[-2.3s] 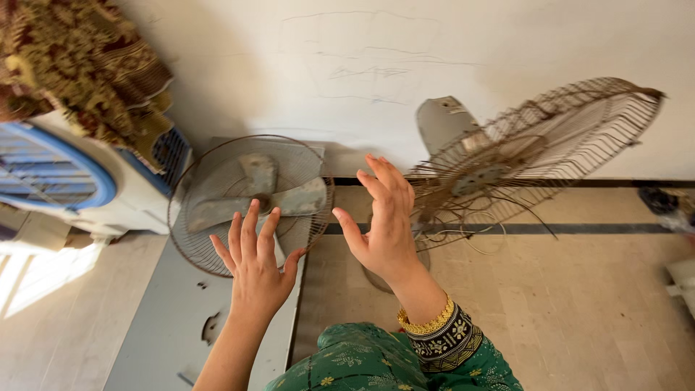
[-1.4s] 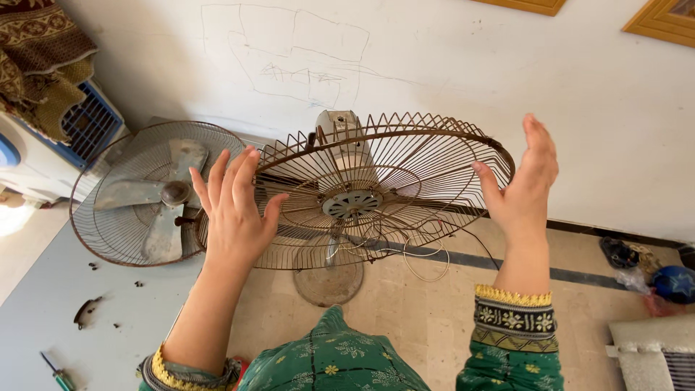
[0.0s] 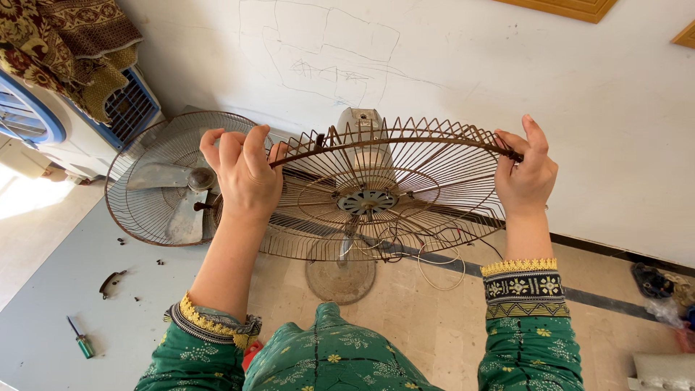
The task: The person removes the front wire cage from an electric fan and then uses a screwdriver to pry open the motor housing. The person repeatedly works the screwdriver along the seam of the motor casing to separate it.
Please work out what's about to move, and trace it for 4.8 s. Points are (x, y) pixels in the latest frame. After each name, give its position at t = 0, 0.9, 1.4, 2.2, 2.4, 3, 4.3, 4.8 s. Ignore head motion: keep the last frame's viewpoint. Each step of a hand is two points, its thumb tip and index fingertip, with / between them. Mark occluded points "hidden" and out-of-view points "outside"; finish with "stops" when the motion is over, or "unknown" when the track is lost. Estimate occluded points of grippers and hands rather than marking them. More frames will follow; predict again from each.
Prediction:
rusty wire fan cage with open center: (367, 198) (323, 211) (219, 208) (149, 190) (145, 190) (164, 187) (246, 191) (251, 192)
left hand: (283, 139)/(265, 125) (240, 157)/(230, 147) (138, 147)/(104, 120) (46, 106)/(10, 67) (34, 99)/(8, 58) (62, 65)/(58, 33) (224, 202)/(218, 165) (236, 222)/(228, 190)
right hand: (508, 139)/(526, 118) (471, 175)/(483, 167) (387, 169)/(371, 148) (317, 152)/(333, 111) (311, 154)/(326, 107) (316, 150)/(328, 111) (336, 148)/(340, 125) (339, 145)/(339, 128)

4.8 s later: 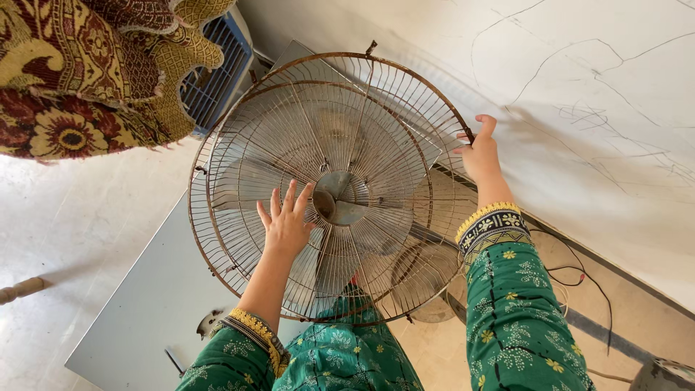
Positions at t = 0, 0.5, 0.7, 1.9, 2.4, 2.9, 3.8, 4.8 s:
rusty wire fan cage with open center: (341, 197) (352, 182) (353, 175) (326, 158) stops
green-handled screwdriver: (175, 363) (175, 363) (175, 363) (175, 363) (203, 311) (223, 308) outside outside
left hand: (313, 227)/(308, 185) (307, 232)/(298, 191) (305, 235)/(297, 194) (242, 315)/(217, 287) (233, 326)/(205, 312) (238, 322)/(212, 311) (371, 334)/(343, 276) (574, 363)/(544, 286)
right hand: (469, 144)/(477, 120) (469, 151)/(491, 129) (465, 145)/(491, 119) (305, 289)/(312, 261) (326, 295)/(338, 268) (331, 294)/(344, 268) (369, 361)/(400, 320) (684, 329)/outside

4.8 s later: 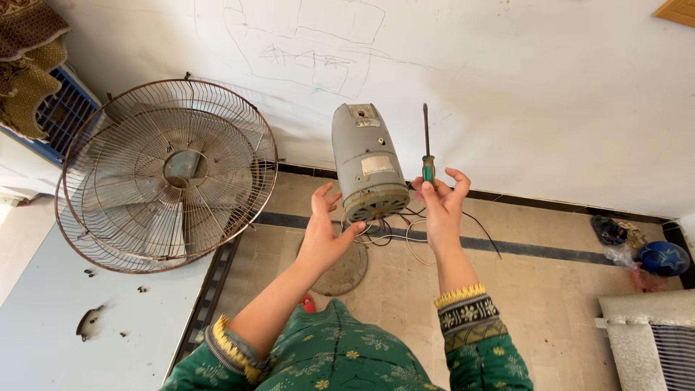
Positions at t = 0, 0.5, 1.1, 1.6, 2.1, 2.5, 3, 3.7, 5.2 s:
green-handled screwdriver: (428, 152) (415, 147) (436, 165) (426, 107) (453, 175) (455, 208) (427, 221) (403, 173) (398, 174)
gray fan motor housing: (368, 161) (382, 153) (405, 169) (412, 184) (405, 218) (399, 224) (374, 222) (348, 195) (364, 204)
left hand: (363, 226)/(328, 185) (401, 211)/(345, 159) (405, 229)/(368, 154) (379, 241)/(393, 159) (337, 236)/(395, 166) (342, 225)/(368, 143) (341, 206)/(306, 175) (369, 228)/(310, 191) (376, 249)/(335, 198)
right hand: (427, 183)/(445, 171) (428, 176)/(438, 167) (448, 195)/(459, 186) (441, 127)/(452, 116) (458, 203)/(472, 196) (460, 240)/(475, 235) (439, 256)/(457, 248) (428, 184)/(459, 150) (400, 179)/(397, 129)

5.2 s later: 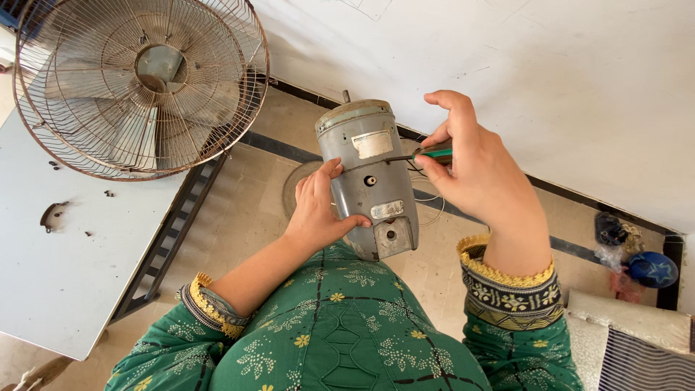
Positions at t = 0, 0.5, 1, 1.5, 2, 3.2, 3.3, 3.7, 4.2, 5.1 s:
green-handled screwdriver: (420, 156) (419, 152) (438, 149) (451, 145) (451, 142) (440, 148) (438, 153) (441, 148) (421, 94) (322, 101)
gray fan motor housing: (368, 179) (367, 180) (367, 180) (366, 178) (366, 176) (363, 176) (364, 176) (363, 177) (371, 177) (362, 162)
left hand: (368, 227)/(335, 160) (368, 229)/(334, 161) (368, 230)/(332, 163) (367, 229)/(329, 162) (366, 228)/(328, 162) (384, 222)/(326, 147) (384, 223)/(326, 146) (383, 225)/(326, 146) (388, 224)/(354, 162) (428, 244)/(416, 195)
right hand: (419, 160)/(433, 99) (409, 151)/(427, 102) (438, 143)/(472, 82) (462, 126)/(497, 86) (462, 125)/(495, 87) (441, 154)/(445, 107) (444, 164)/(440, 126) (446, 138)/(462, 101) (434, 95)/(459, 65) (338, 112)/(344, 78)

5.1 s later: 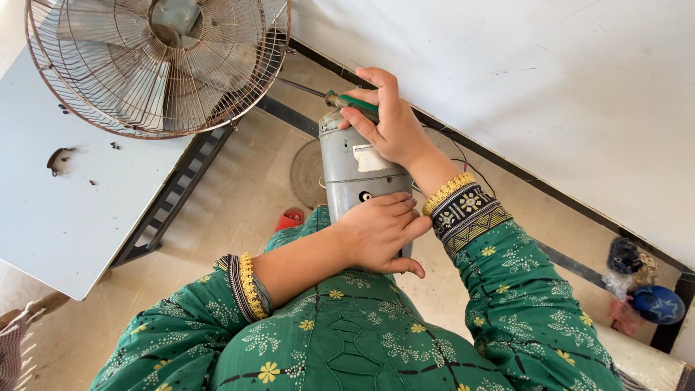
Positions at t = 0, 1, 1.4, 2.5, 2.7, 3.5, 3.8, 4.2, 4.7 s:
green-handled screwdriver: (330, 98) (336, 92) (351, 95) (440, 201) (430, 199) (423, 189) (422, 189) (433, 178) (446, 170)
gray fan motor housing: (365, 176) (367, 176) (368, 187) (378, 202) (376, 203) (375, 202) (376, 199) (371, 194) (352, 184)
left hand: (421, 278)/(418, 221) (421, 282)/(418, 216) (424, 276)/(426, 222) (361, 231)/(348, 172) (357, 231)/(350, 170) (354, 221)/(344, 160) (355, 220)/(345, 158) (355, 221)/(345, 157) (365, 239)/(352, 160)
right hand: (347, 113)/(360, 75) (351, 106)/(366, 65) (366, 102)/(388, 62) (450, 203)/(502, 153) (434, 199)/(476, 140) (423, 201)/(405, 157) (419, 207)/(401, 170) (430, 179)/(449, 114) (454, 167)/(496, 112)

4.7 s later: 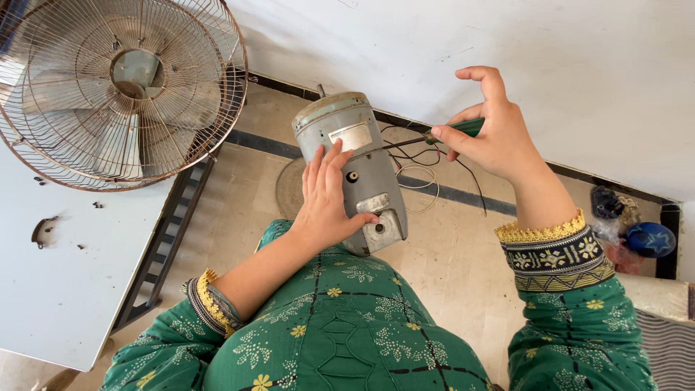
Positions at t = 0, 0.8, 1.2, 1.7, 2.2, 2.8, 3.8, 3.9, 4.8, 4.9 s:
green-handled screwdriver: (431, 137) (408, 181) (380, 194) (365, 191) (367, 197) (383, 202) (350, 203) (349, 203) (340, 209) (340, 210)
gray fan motor housing: (352, 173) (327, 177) (308, 168) (307, 152) (309, 153) (315, 158) (306, 129) stops
left hand: (375, 222)/(347, 150) (306, 226)/(284, 125) (270, 197)/(238, 107) (298, 220)/(276, 135) (294, 219)/(275, 130) (297, 220)/(274, 127) (259, 188)/(262, 89) (256, 187)/(265, 90) (254, 179)/(265, 83) (253, 178)/(267, 83)
right hand: (436, 131)/(460, 76) (415, 184)/(442, 143) (388, 194)/(417, 167) (371, 199)/(399, 170) (372, 212)/(389, 188) (392, 202)/(427, 170) (358, 210)/(384, 199) (352, 213)/(382, 201) (343, 220)/(371, 216) (344, 223)/(371, 220)

